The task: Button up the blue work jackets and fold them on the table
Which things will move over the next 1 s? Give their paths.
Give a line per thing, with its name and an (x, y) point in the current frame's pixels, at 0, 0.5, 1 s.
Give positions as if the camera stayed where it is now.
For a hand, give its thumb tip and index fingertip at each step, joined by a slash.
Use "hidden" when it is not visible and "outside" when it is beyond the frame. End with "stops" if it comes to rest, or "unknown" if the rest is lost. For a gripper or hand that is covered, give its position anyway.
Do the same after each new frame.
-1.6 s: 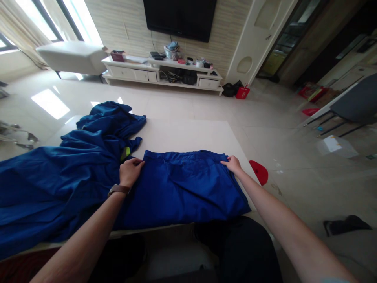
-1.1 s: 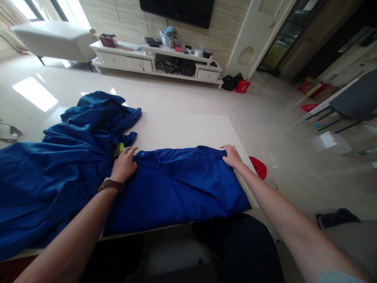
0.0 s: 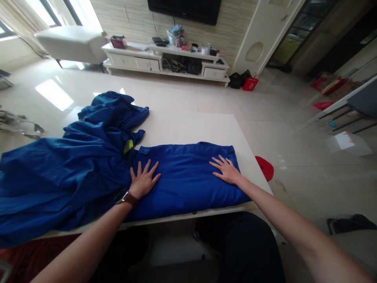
folded blue work garment: (186, 179) (192, 176) (231, 145)
left hand: (160, 173)/(159, 162) (173, 189)/(174, 172) (190, 190)/(198, 174)
right hand: (214, 173)/(210, 163) (218, 191)/(212, 177) (225, 156)/(232, 151)

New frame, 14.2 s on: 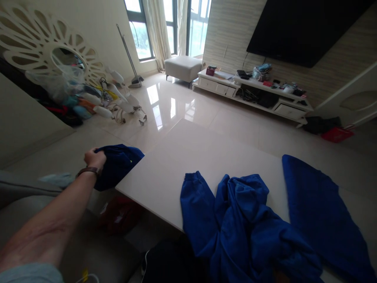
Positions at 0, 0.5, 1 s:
blue work jacket with yellow stripes: (118, 164) (116, 168) (115, 173)

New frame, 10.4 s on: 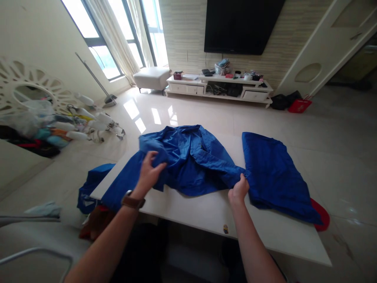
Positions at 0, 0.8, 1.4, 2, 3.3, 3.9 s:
right hand: (241, 173)/(237, 171) (229, 167)/(229, 165) (216, 170)/(217, 175) (210, 169)/(213, 173) (201, 178)/(201, 181) (201, 177)/(201, 180)

